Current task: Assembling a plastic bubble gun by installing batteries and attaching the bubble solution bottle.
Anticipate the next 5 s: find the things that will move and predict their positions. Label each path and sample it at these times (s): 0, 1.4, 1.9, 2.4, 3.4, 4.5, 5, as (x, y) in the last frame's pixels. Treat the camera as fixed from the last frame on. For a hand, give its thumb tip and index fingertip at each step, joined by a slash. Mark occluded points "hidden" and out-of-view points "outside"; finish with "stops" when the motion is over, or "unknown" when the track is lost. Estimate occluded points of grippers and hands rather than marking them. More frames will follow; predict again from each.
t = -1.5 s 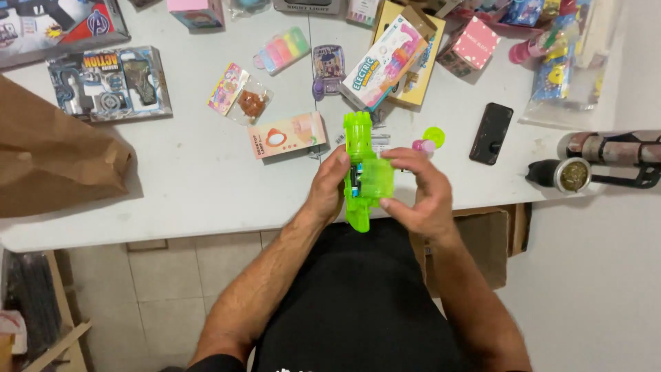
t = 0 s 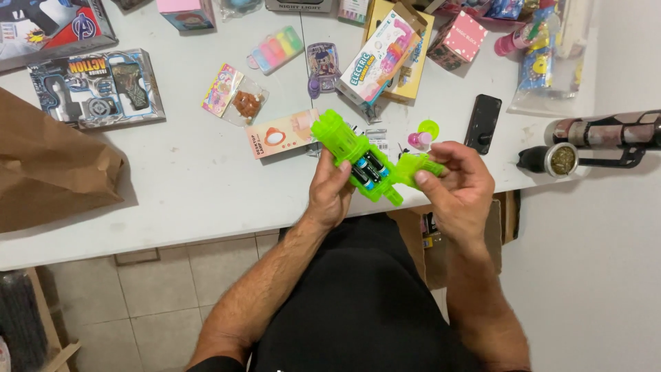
green plastic bubble gun: (354, 157) (354, 163) (357, 161) (358, 164) (359, 171) stops
green battery cover: (415, 168) (372, 182) (372, 181) (377, 183) hidden hidden hidden
left hand: (346, 162)/(345, 129) (353, 166)/(340, 131) (350, 162)/(343, 127) (375, 178)/(362, 140) (393, 196)/(370, 153) (396, 204)/(373, 161) (390, 196)/(377, 150)
right hand: (422, 170)/(438, 146) (381, 176)/(385, 165) (382, 173)/(387, 166) (386, 182)/(395, 155) (398, 186)/(401, 185) (393, 199)/(396, 198) (391, 201)/(411, 189)

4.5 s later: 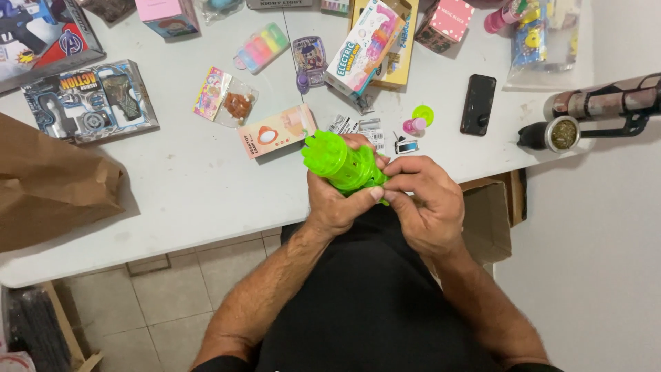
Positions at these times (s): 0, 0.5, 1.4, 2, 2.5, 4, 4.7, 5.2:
green plastic bubble gun: (347, 165) (347, 161) (340, 161) (344, 169) (347, 165) (359, 171) (364, 171) (373, 183)
left hand: (384, 191)/(357, 149) (378, 183)/(360, 138) (375, 173)/(346, 139) (383, 181)/(352, 149) (383, 185)/(361, 146) (394, 192)/(368, 154) (396, 197)/(385, 155) (405, 201)/(378, 164)
right hand: (381, 186)/(383, 185) (380, 188)/(399, 174) (379, 187)/(383, 175) (392, 179)/(389, 185) (387, 180)/(400, 180) (398, 187)/(400, 193) (397, 197)/(401, 199) (401, 199)/(406, 201)

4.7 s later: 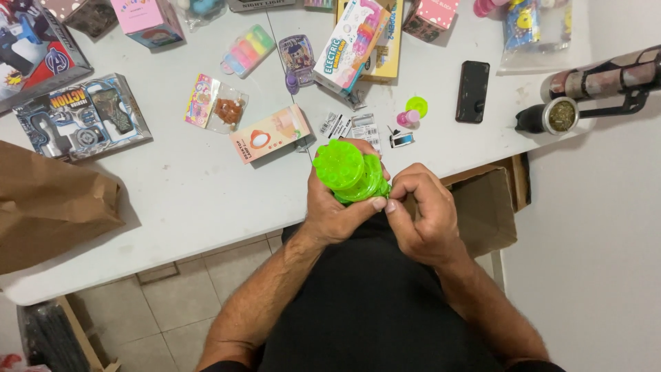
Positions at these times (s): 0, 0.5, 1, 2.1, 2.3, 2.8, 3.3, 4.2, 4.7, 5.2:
green plastic bubble gun: (352, 173) (362, 184) (362, 204) (327, 186) (317, 191) (350, 167) (357, 148) (349, 171) (360, 180) (360, 187)
left hand: (386, 197)/(373, 154) (396, 200)/(365, 165) (394, 206)/(363, 191) (337, 191)/(328, 167) (325, 189)/(316, 169) (360, 170)/(342, 150) (340, 148)/(346, 125) (319, 166)/(362, 141) (331, 175)/(379, 157) (331, 179)/(379, 166)
right hand: (390, 195)/(394, 197) (395, 196)/(399, 199) (394, 193)/(391, 198) (370, 226)/(372, 217) (392, 197)/(393, 192) (388, 134)/(393, 134) (390, 129)/(394, 131) (385, 132)/(390, 135) (385, 130)/(385, 128) (383, 135)/(380, 124)

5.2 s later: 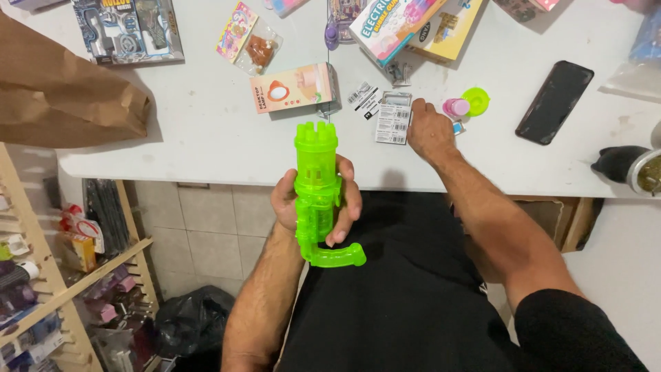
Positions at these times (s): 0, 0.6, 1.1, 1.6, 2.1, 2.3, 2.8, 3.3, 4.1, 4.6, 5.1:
green plastic bubble gun: (318, 192) (343, 183) (358, 160) (359, 164) (361, 164) (362, 168) (364, 169) (367, 174) (354, 169) stops
small metal screwdriver: hidden (424, 129) (425, 143) (414, 153) (414, 152) (417, 151) (416, 153) (413, 157) (410, 155) stops
left hand: (288, 174)/(350, 175) (315, 169)/(371, 165) (360, 175)/(366, 133) (384, 184)/(349, 139) (387, 184)/(350, 140) (388, 188)/(351, 142) (395, 186)/(352, 142) (405, 188)/(363, 147) (382, 182)/(339, 143) stops
right hand: (416, 126)/(418, 113) (432, 114)/(422, 110) (420, 156)/(422, 132) (419, 159)/(424, 152) (421, 156)/(425, 150) (423, 151)/(428, 146) (418, 155)/(421, 152) (418, 154)/(437, 183) (408, 155)/(409, 150) stops

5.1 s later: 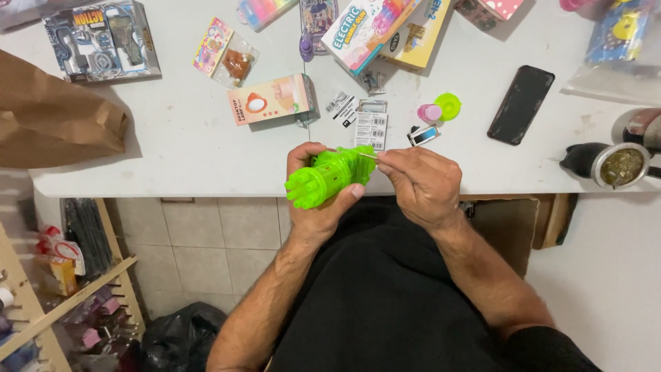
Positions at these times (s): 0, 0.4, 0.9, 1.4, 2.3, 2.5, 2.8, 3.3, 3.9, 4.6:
green plastic bubble gun: (329, 176) (330, 177) (336, 183) (330, 165) (544, 222) (558, 236) (577, 241) (615, 208) (562, 240) (339, 240)
small metal screwdriver: (376, 157) (377, 157) (378, 163) (397, 128) hidden hidden hidden hidden (410, 124) (410, 124)
small round green dish: (447, 106) (447, 106) (447, 106) (447, 106) (483, 109) (489, 109) (498, 110) (492, 109) (480, 107) (230, 212)
left hand: (360, 187)/(318, 151) (365, 187)/(320, 153) (368, 190)/(331, 159) (336, 167)/(326, 144) (463, 125)/(470, 114) (459, 115)/(461, 106) (481, 118)/(488, 98) (454, 96)/(459, 89) (468, 116)/(501, 81) (231, 239)/(258, 169)
right hand: (379, 160)/(377, 157) (378, 157)/(380, 155) (391, 147)/(388, 193) (396, 144)/(408, 132) (548, 255)/(534, 279) (572, 278)/(548, 296) (593, 294)/(563, 307) (650, 279)/(602, 291) (603, 312)/(559, 318) (409, 331)/(392, 303)

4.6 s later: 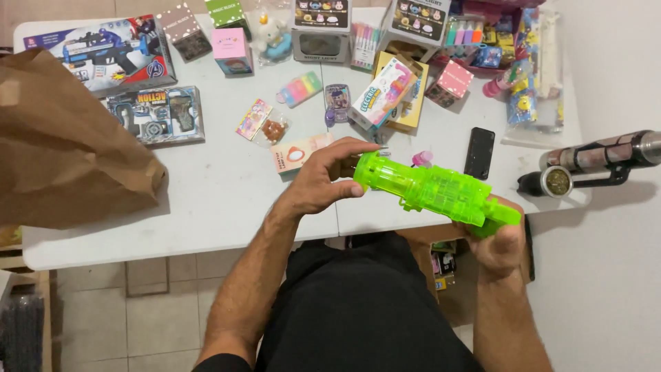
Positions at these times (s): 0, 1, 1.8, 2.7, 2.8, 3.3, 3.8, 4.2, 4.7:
green plastic bubble gun: (434, 192) (436, 172) (438, 197) (424, 176) (420, 181) (433, 200) (433, 201) (488, 182) (521, 202)
small round green dish: (365, 173) (326, 162) (323, 179) (335, 211) (345, 220) (373, 244) (380, 250) (339, 200) (322, 197)
left hand: (364, 193)/(377, 147) (333, 179)/(315, 139) (335, 195)/(322, 159) (310, 185)/(329, 190) (328, 200)/(341, 169) (381, 244)/(387, 187) (385, 248)/(395, 194) (320, 181)/(346, 182) (311, 180)/(325, 177)
right hand: (510, 222)/(479, 235) (534, 201)/(479, 207) (538, 228)/(489, 228) (512, 191)/(463, 217) (508, 191)/(459, 218) (488, 181)/(450, 203) (471, 182)/(445, 205) (575, 220)/(513, 222) (620, 252)/(551, 249)

